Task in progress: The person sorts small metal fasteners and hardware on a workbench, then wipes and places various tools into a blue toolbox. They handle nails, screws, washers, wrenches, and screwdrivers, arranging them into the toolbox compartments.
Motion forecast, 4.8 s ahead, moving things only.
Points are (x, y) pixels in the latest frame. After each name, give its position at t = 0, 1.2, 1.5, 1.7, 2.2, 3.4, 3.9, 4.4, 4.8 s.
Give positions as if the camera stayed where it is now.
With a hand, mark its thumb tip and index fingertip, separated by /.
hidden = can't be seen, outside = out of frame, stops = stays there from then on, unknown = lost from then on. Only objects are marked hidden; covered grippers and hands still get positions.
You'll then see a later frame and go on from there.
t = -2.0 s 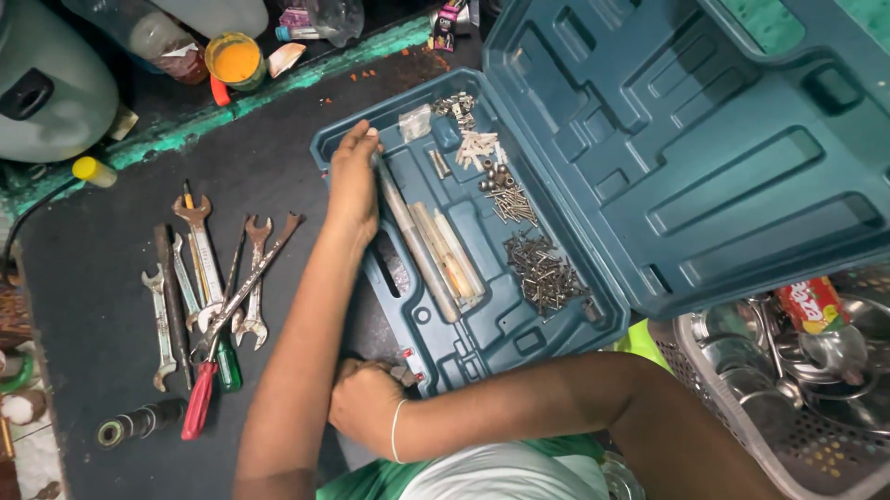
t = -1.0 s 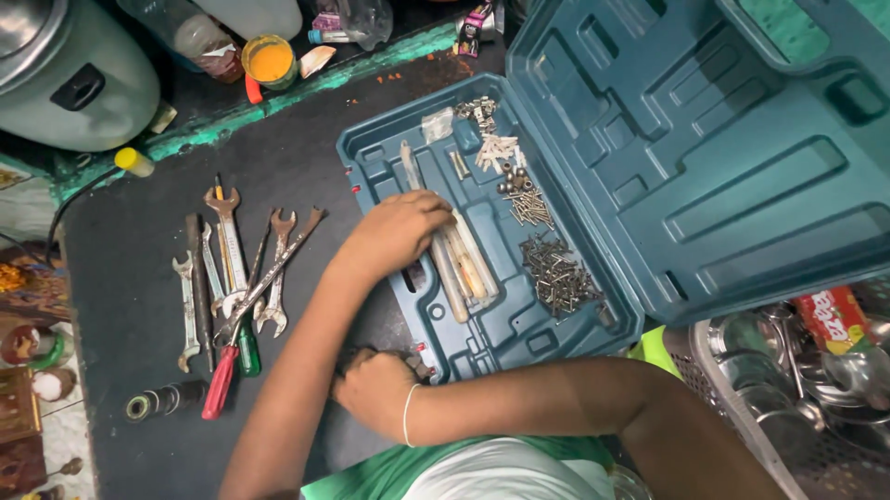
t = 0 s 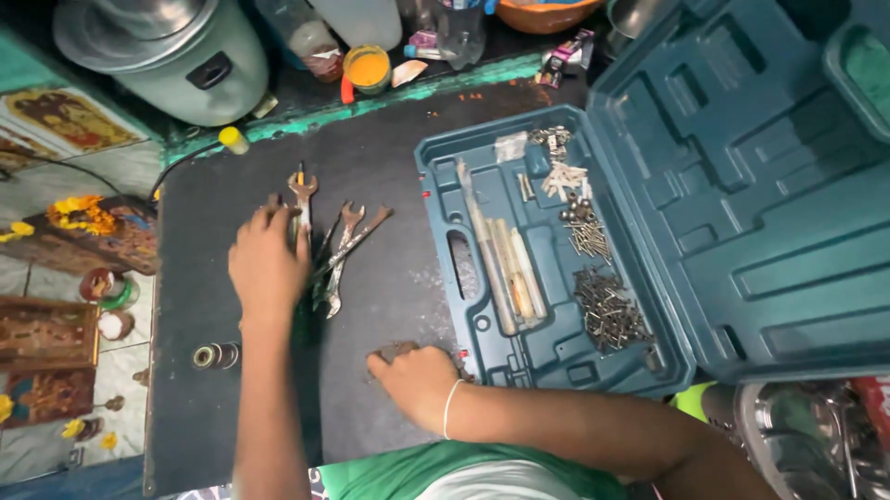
grey-brown cloth rag: (398, 353) (362, 324) (361, 320) (348, 312) hidden (386, 310) stops
red-handled screwdriver: (323, 271) (323, 271) (323, 271) (300, 323) (334, 324) stops
stack of metal bearings: (218, 356) (234, 345) (211, 358) (239, 355) (386, 296) (529, 373) (491, 357) (474, 346) (477, 346)
dark metal bearing: hidden hidden hidden hidden hidden hidden (508, 386) (519, 388) (528, 389)
left hand: (305, 227)/(291, 210) (215, 325)/(242, 338) (166, 337)/(197, 349) (189, 337)/(217, 347) (349, 265)/(381, 285) (534, 352)/(534, 378) (487, 321)/(496, 353) (465, 309)/(479, 338) (470, 316)/(482, 346)
right hand: (401, 385)/(382, 363) (395, 358)/(355, 316) (386, 357)/(354, 311) (370, 356)/(344, 297) (427, 264)/(393, 272) (563, 285)/(547, 278) (555, 291)/(543, 282) (492, 384)/(489, 367) (526, 410)/(523, 377)

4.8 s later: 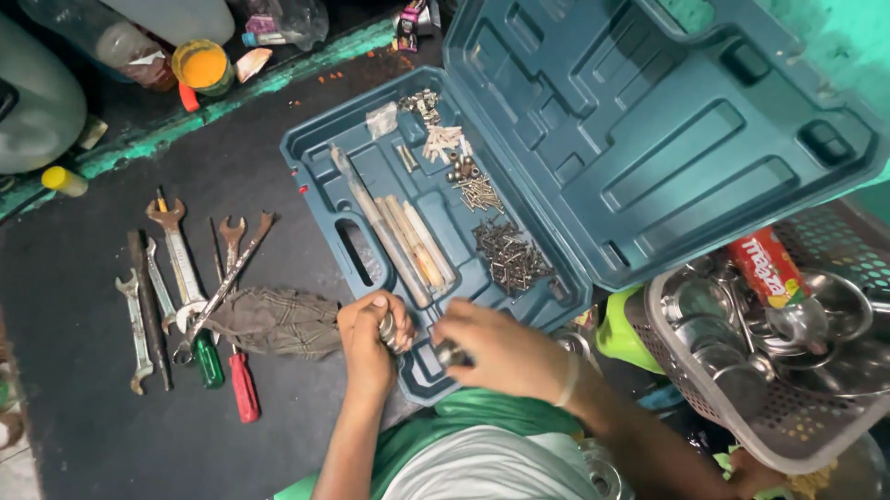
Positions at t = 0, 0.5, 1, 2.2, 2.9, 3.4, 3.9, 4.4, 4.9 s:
stack of metal bearings: (389, 328) (399, 334) (406, 335) (486, 313) (484, 282) (454, 266) (465, 264) (496, 276) (542, 284)
dark metal bearing: (451, 353) (539, 305) (508, 313) hidden (498, 323) stops
left hand: (379, 302)/(399, 326) (392, 306)/(413, 330) (396, 305)/(417, 331) (483, 291)/(492, 318) (486, 255)/(497, 284) (447, 236)/(466, 255) (462, 230)/(477, 247) (499, 252)/(507, 275) (545, 262)/(550, 288)
right hand: (455, 372)/(445, 344) (533, 326)/(539, 293) (508, 330)/(505, 306) (533, 288)/(513, 277) (538, 287)/(520, 278) (532, 291)/(512, 281) (533, 302)/(512, 292) (544, 283)/(528, 273) (581, 270)/(571, 261)

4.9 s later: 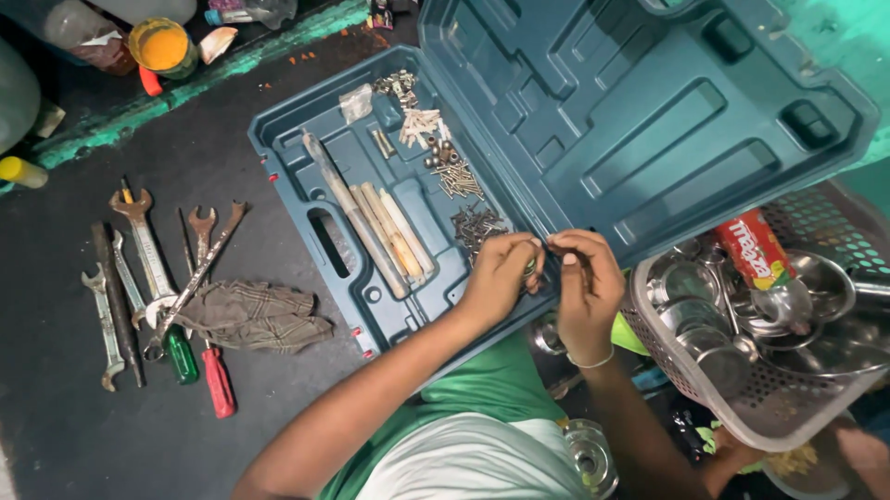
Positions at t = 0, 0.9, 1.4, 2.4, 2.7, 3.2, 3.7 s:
stack of metal bearings: (530, 267) (469, 254) (493, 242) (466, 291) (481, 271) (499, 245) (478, 244)
left hand: (532, 244)/(538, 271) (472, 230)/(475, 256) (490, 228)/(499, 242) (474, 311)/(465, 279) (489, 294)/(474, 257) (489, 253)/(494, 237) (423, 368)/(422, 353)
right hand: (569, 253)/(559, 244) (544, 271)/(524, 264) (539, 274)/(520, 266) (510, 273)/(501, 240) (522, 284)/(517, 244) (523, 271)/(518, 240) (495, 285)/(495, 271)

